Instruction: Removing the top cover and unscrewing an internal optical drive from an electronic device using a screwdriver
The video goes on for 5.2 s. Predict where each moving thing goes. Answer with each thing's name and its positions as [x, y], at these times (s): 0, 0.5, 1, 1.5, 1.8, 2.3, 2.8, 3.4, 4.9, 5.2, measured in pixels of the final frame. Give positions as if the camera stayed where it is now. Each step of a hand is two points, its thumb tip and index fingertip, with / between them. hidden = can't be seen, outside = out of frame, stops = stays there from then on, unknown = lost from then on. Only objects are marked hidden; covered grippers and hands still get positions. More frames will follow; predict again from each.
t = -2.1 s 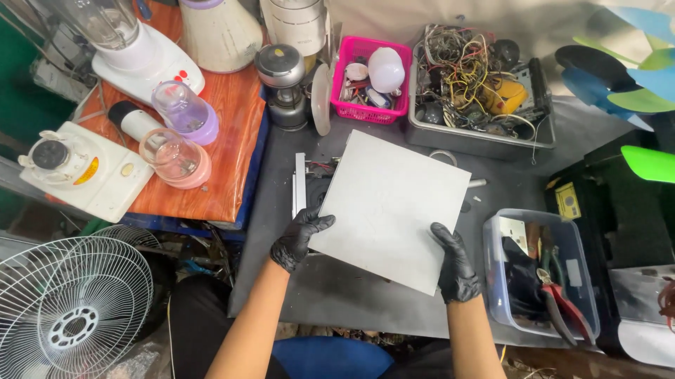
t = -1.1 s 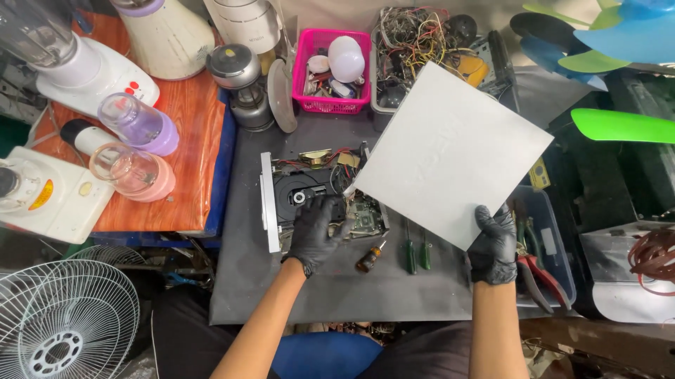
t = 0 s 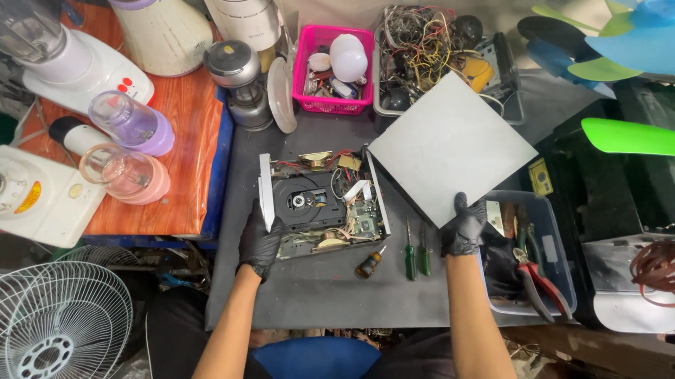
open disc player chassis: [323, 202] [325, 201] [317, 204] [307, 203] [309, 200] [295, 218] [302, 220] [302, 219] [314, 223] [314, 223]
stubby orange and black screwdriver: [369, 264] [369, 264] [369, 264] [369, 264] [369, 264] [369, 264] [369, 264] [386, 243] hidden hidden
left hand: [281, 219]/[258, 198] [283, 218]/[263, 195] [278, 218]/[260, 196] [278, 211]/[261, 194] [278, 212]/[262, 194] [261, 223]/[247, 205] [258, 227]/[246, 206] [260, 221]/[245, 203] [288, 222]/[274, 187] [291, 221]/[282, 189]
right hand: [460, 185]/[473, 184] [458, 190]/[470, 187] [447, 214]/[477, 206] [364, 214]/[377, 205] [365, 211]/[372, 216] [355, 231]/[364, 225] [388, 247]/[394, 248] [381, 242]/[390, 245] [304, 160]/[297, 150] [295, 157]/[289, 150]

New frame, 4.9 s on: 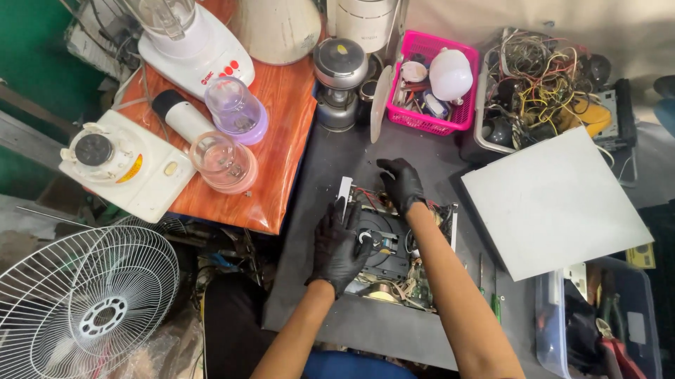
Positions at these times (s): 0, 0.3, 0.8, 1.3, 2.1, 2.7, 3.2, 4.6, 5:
left hand: [369, 244]/[360, 205] [371, 244]/[367, 208] [366, 244]/[365, 209] [366, 244]/[367, 209] [444, 299]/[452, 260] [490, 353]/[493, 330] [494, 352]/[490, 328] [493, 349]/[487, 321] [481, 331]/[488, 298]
right hand: [382, 175]/[377, 164] [369, 168]/[364, 159] [372, 166]/[370, 165] [381, 164]/[377, 156] [493, 252]/[497, 230] [513, 290]/[513, 283] [505, 288]/[505, 282] [500, 293]/[502, 285] [490, 297]/[496, 286]

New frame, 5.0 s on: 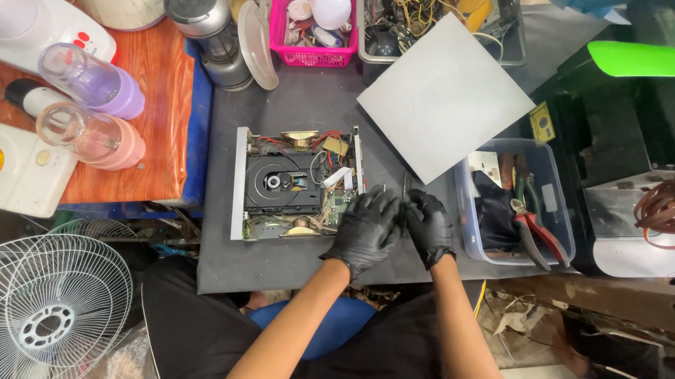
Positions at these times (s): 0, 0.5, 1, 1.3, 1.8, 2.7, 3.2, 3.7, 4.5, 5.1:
open disc player chassis: [297, 183] [297, 183] [297, 183] [297, 183] [294, 184] [294, 184] [300, 185] [299, 187] [290, 195] [297, 197]
long green-handled screwdriver: [399, 195] [399, 195] [399, 195] [394, 191] [394, 187] [359, 186] [372, 191] [372, 186] [368, 190] [340, 204]
left hand: [394, 234]/[397, 203] [349, 214]/[349, 185] [322, 209]/[320, 176] [317, 216]/[312, 178] [264, 195]/[248, 161] [248, 196]/[228, 172] [259, 191]/[241, 172] [265, 199]/[245, 177] [257, 204]/[237, 170] [298, 212]/[302, 198]
right hand: [407, 204]/[411, 193] [397, 208]/[401, 193] [395, 213]/[400, 199] [397, 206]/[401, 199] [395, 186]/[391, 179] [354, 189]/[363, 174] [347, 196]/[365, 186] [353, 199]/[361, 188] [359, 201]/[362, 187] [348, 204]/[351, 193]

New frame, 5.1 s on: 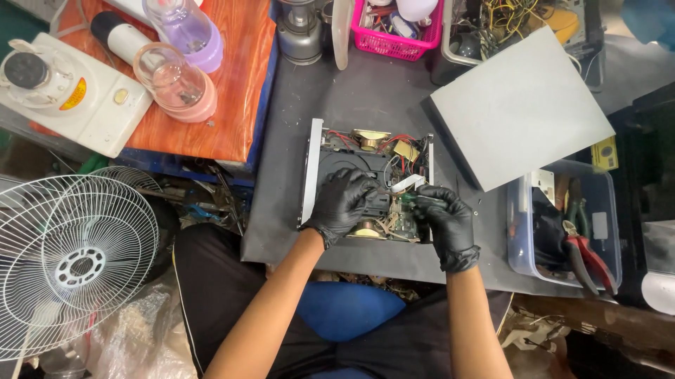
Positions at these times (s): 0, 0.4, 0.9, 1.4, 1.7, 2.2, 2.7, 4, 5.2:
long green-handled screwdriver: [411, 198] [427, 204] [423, 203] [423, 203] [426, 205] [438, 199] [428, 198] hidden hidden
left hand: [364, 199]/[371, 185] [360, 221]/[360, 188] [356, 215]/[353, 189] [354, 212]/[355, 193] [354, 211]/[353, 193] [356, 207]/[353, 192] [361, 210]/[361, 191] stops
right hand: [420, 199]/[425, 189] [440, 208]/[443, 202] [433, 208]/[437, 201] [433, 208]/[438, 201] [434, 206]/[446, 189] [451, 197]/[459, 186] [437, 191]/[443, 183] [408, 194]/[417, 181] [409, 197]/[415, 182]

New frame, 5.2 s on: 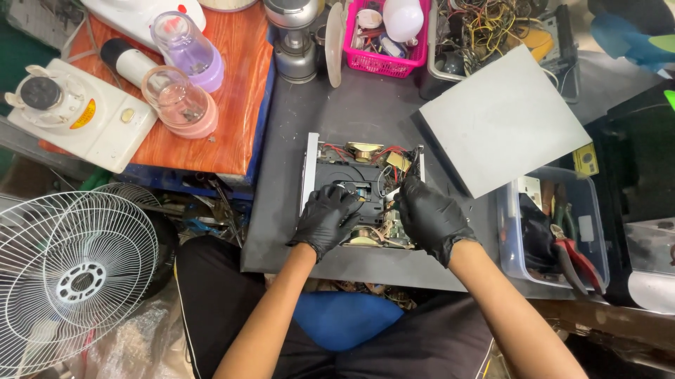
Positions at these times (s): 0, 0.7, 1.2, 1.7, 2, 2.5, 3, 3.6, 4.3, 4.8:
right hand: [400, 204]/[405, 190] [396, 211]/[393, 188] [396, 207]/[398, 192] [393, 203]/[395, 190] [397, 200]/[418, 202] [396, 209]/[409, 193] [389, 206]/[401, 194] [391, 210]/[390, 186] [392, 207]/[402, 189] [396, 209]/[401, 192]

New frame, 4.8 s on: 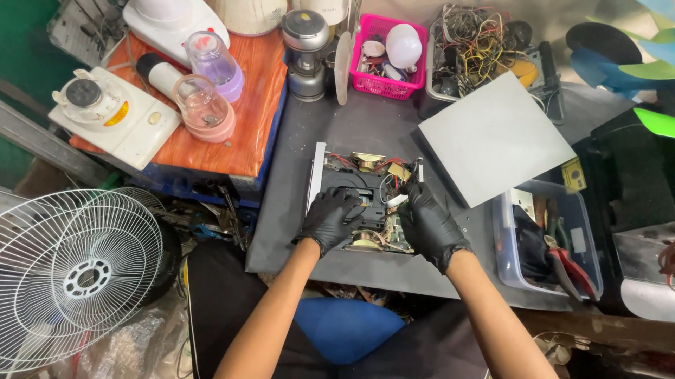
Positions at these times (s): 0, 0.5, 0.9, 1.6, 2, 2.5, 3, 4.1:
right hand: [396, 209]/[402, 194] [388, 208]/[396, 180] [398, 208]/[403, 192] [394, 209]/[405, 192] [395, 212]/[400, 182] [395, 212]/[400, 196] stops

